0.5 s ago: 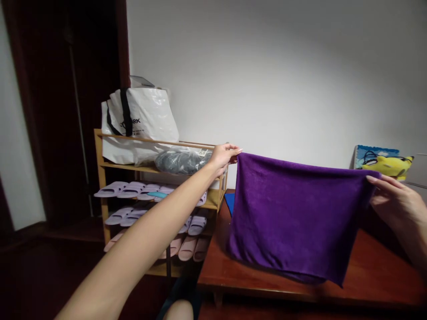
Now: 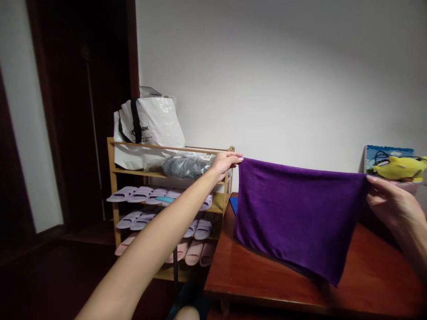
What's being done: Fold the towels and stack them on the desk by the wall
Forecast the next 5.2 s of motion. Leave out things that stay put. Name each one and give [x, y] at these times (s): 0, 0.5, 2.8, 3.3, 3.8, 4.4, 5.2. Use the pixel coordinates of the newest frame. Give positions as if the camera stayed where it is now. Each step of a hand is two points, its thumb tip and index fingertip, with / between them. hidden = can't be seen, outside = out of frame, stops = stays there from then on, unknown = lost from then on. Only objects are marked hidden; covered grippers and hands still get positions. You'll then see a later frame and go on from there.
purple towel: [296, 216] [292, 214] [279, 210] [279, 210] [280, 211] [284, 205] [277, 255]
left hand: [244, 161]/[243, 157] [242, 162]/[241, 159] [238, 161]/[236, 159] [237, 163]/[235, 161] [233, 167]/[232, 166] [232, 156]/[226, 157] [231, 205]/[233, 209]
right hand: [368, 181]/[368, 176] [356, 189]/[363, 179] [337, 184]/[340, 179] unknown

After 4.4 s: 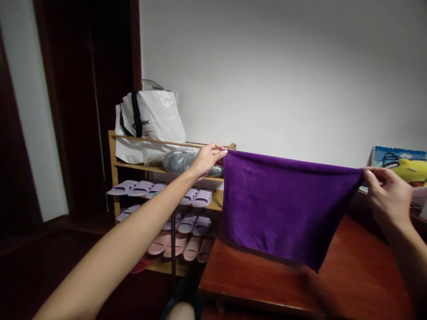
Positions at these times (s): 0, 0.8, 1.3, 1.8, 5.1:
purple towel: [284, 207] [275, 258] [264, 246] [264, 256] [279, 241]
left hand: [231, 153]/[225, 153] [229, 204]/[231, 208] [231, 220]/[236, 215] [250, 225]/[249, 217] [218, 171]/[211, 180]
right hand: [365, 174]/[361, 170] [320, 210]/[320, 214] [298, 223]/[295, 224] [281, 231]/[282, 224] unknown

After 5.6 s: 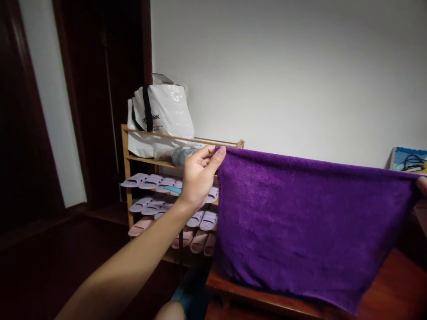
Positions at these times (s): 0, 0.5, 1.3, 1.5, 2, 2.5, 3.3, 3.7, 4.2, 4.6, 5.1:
purple towel: [307, 227] [273, 241] [263, 237] [266, 242] [271, 272] [274, 273] [275, 264] [275, 257] [273, 248] [273, 248] [271, 232]
folded blue towel: [273, 211] [273, 211] [273, 211] [273, 211] [273, 211] [273, 211] [273, 211] [273, 211] [273, 211] [273, 211] [273, 197]
left hand: [229, 150]/[224, 161] [240, 181]/[234, 192] [253, 219]/[250, 208] [251, 218]/[247, 210] [256, 230]/[254, 219] [263, 253]/[262, 235] [260, 284]/[264, 258] [256, 284]/[262, 260] [254, 269]/[259, 249] [251, 274]/[255, 250] [256, 251]/[259, 236]

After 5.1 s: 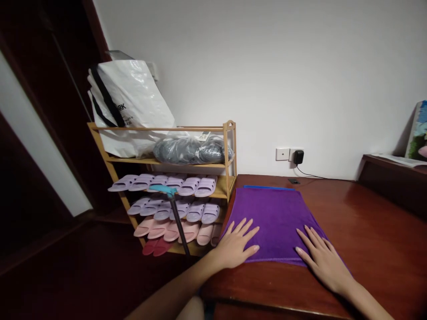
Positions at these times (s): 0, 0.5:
purple towel: [275, 222] [267, 199]
folded blue towel: [270, 188] [268, 173]
left hand: [258, 248]/[261, 229] [256, 215]/[257, 205]
right hand: [297, 251]/[298, 231] [285, 219]/[287, 207]

